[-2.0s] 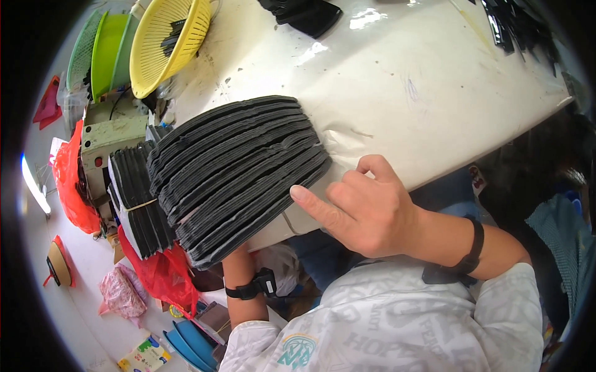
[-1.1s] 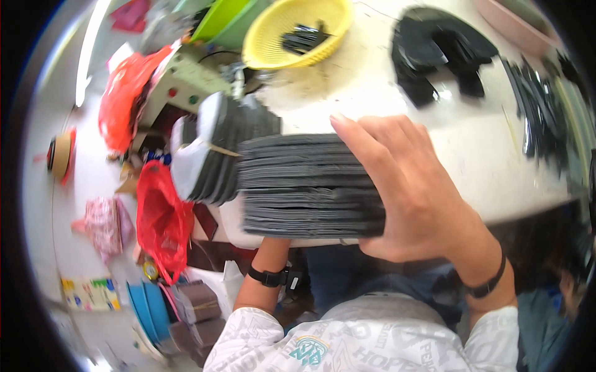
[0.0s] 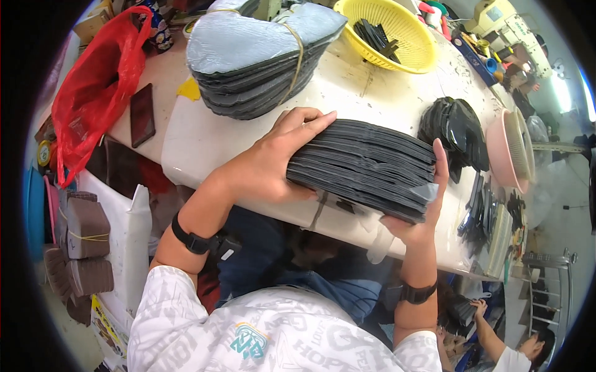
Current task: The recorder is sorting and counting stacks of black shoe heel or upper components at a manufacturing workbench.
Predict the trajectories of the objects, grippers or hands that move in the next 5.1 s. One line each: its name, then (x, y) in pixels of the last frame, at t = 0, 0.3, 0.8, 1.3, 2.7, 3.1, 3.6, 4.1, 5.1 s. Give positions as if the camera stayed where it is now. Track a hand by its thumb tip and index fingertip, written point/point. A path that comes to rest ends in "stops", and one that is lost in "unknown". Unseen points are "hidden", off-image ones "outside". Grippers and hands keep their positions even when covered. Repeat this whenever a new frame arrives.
stack of glossy black U-shaped shoe uppers: (361, 169) (379, 176) (387, 183) (386, 202) (350, 180) (333, 182) (369, 174) (373, 168) (378, 168)
clear plastic film scraps: (426, 193) (438, 208) (441, 216) (439, 233) (377, 206) (338, 202) (372, 235) (341, 213) (327, 195)
left hand: (312, 195)/(341, 118) (321, 196)/(360, 120) (329, 201)/(372, 128) (325, 217)/(379, 147) (289, 199)/(322, 129) (294, 192)/(301, 111) (318, 161)/(341, 102) (333, 154)/(318, 145) (348, 131)/(358, 146)
right hand: (375, 217)/(435, 143) (392, 227)/(446, 156) (397, 232)/(447, 165) (386, 250)/(446, 183) (352, 238)/(426, 167) (326, 233)/(406, 156) (408, 188)/(430, 145) (427, 178)/(416, 174) (411, 191)/(393, 183)

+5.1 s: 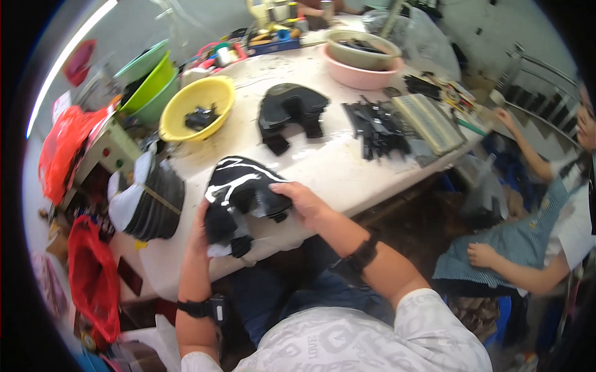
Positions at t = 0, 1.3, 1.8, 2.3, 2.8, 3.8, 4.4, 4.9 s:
stack of glossy black U-shaped shoe uppers: (242, 195) (218, 202) (213, 195) (215, 198) (215, 199) (222, 195) (214, 191) (213, 192)
left hand: (204, 196)/(223, 196) (196, 208)/(207, 209) (181, 202)/(192, 200) (185, 206)/(196, 205) (188, 207)/(200, 205) (193, 205)/(204, 204) (192, 192)/(203, 190) (176, 225)/(183, 215)
right hand: (271, 186)/(266, 191) (300, 165)/(300, 173) (282, 193)/(284, 195) (289, 190)/(288, 188) (288, 198)/(288, 196) (294, 196)/(290, 191) (316, 217)/(279, 214) (185, 240)/(187, 230)

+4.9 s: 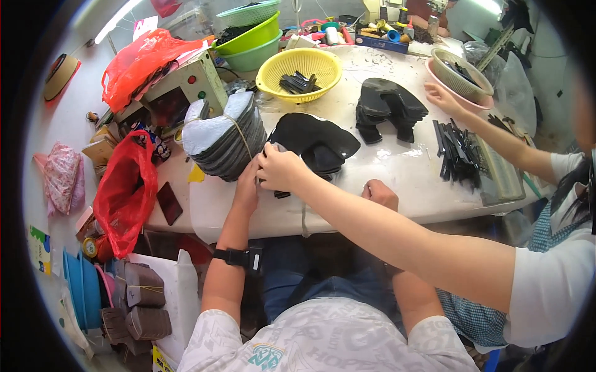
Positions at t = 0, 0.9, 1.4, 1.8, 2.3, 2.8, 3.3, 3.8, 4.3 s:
left hand: (256, 162)/(266, 156) (229, 132)/(212, 107) (242, 134)/(229, 107) (258, 165)/(259, 157) (296, 164)/(269, 141) (305, 158)/(279, 129) (253, 161)/(262, 154) (260, 165)/(273, 162) (281, 168)/(270, 147)
right hand: (259, 180)/(265, 171) (363, 163)/(365, 150) (250, 149)/(251, 125) (384, 125)/(394, 122) (330, 164)/(351, 141) (335, 143)/(361, 125) (361, 168)/(375, 150) (315, 147)/(325, 148) (383, 148)/(389, 135)

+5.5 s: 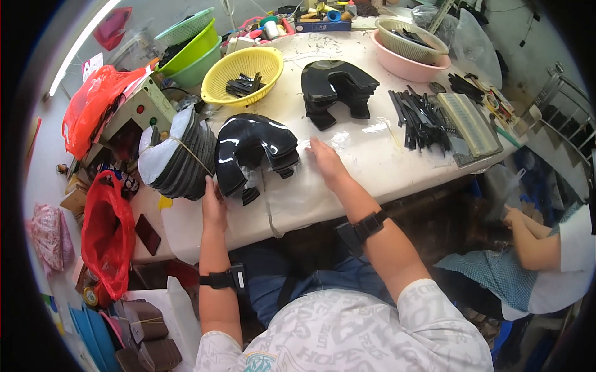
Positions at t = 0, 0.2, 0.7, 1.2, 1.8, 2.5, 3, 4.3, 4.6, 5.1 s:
clear plastic film scraps: hidden hidden (306, 165) (335, 198) (253, 171) (255, 214) (271, 276) (299, 232) (297, 242) hidden
left hand: (207, 175)/(224, 174) (211, 164)/(232, 168) (251, 160)/(256, 112) (251, 154)/(251, 106) (238, 181)/(222, 155) (246, 186)/(229, 156) (238, 189)/(213, 164) (301, 223)/(310, 225) (307, 253)/(297, 237) (197, 224)/(196, 229)
right hand: (312, 136)/(309, 141) (309, 136)/(306, 146) (303, 171)/(308, 164) (340, 195)/(345, 198) (252, 175)/(250, 176) (280, 224)/(272, 220) (293, 266)/(289, 265) (302, 244)/(307, 236) (317, 212)/(322, 209) (330, 170)/(338, 174)

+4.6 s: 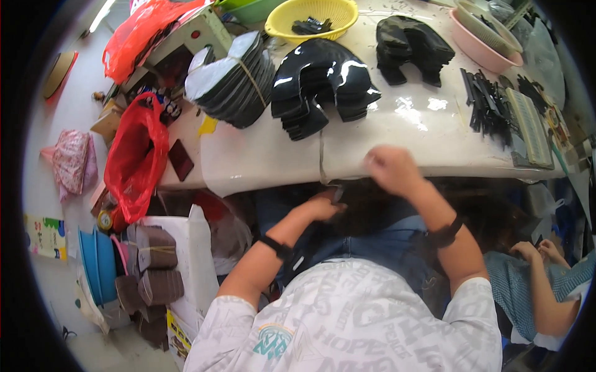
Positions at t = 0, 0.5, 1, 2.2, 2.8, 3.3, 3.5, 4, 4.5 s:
left hand: (343, 208)/(336, 189) (235, 154)/(234, 160) (244, 139)/(245, 138) (252, 121)/(215, 117) (240, 111)/(224, 115) (275, 79)/(295, 91) (278, 83)/(298, 93) (265, 80)/(297, 92) (278, 78)/(302, 92)
right hand: (368, 164)/(374, 162) (390, 126)/(397, 132) (398, 130)/(401, 132) (402, 118)/(407, 110) (397, 114)/(398, 113) (369, 64)/(349, 80) (386, 60)/(352, 74) (398, 70)/(362, 78) (361, 72)/(352, 84)

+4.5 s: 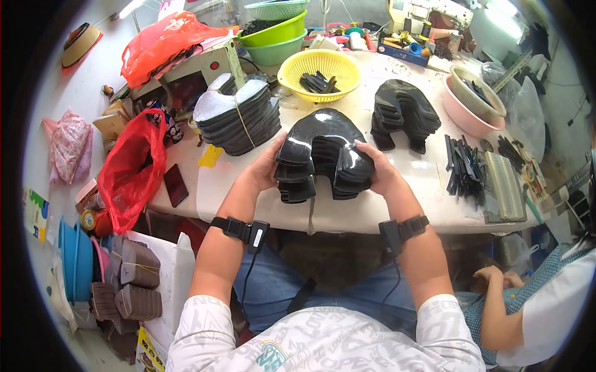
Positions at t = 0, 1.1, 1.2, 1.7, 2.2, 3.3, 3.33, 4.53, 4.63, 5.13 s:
stack of glossy black U-shaped shoe uppers: (323, 153) (316, 169) (317, 168) (316, 156) (316, 153) (321, 153) (322, 154) (326, 155) (325, 159) (321, 142)
left hand: (284, 134)/(302, 150) (292, 185)/(288, 142) (292, 182)/(290, 137) (282, 135)/(298, 132) (283, 122)/(298, 132) (286, 125)/(297, 131) (285, 124)/(296, 131) (293, 138)/(297, 120) (298, 147)/(296, 122) (289, 129)/(300, 114)
right hand: (357, 141)/(348, 150) (332, 209)/(356, 163) (330, 205)/(356, 160) (324, 194)/(359, 154) (331, 192)/(357, 139) (335, 191)/(352, 142) (337, 192)/(352, 142) (354, 182)/(362, 157) (359, 184)/(366, 158) (388, 184)/(384, 160)

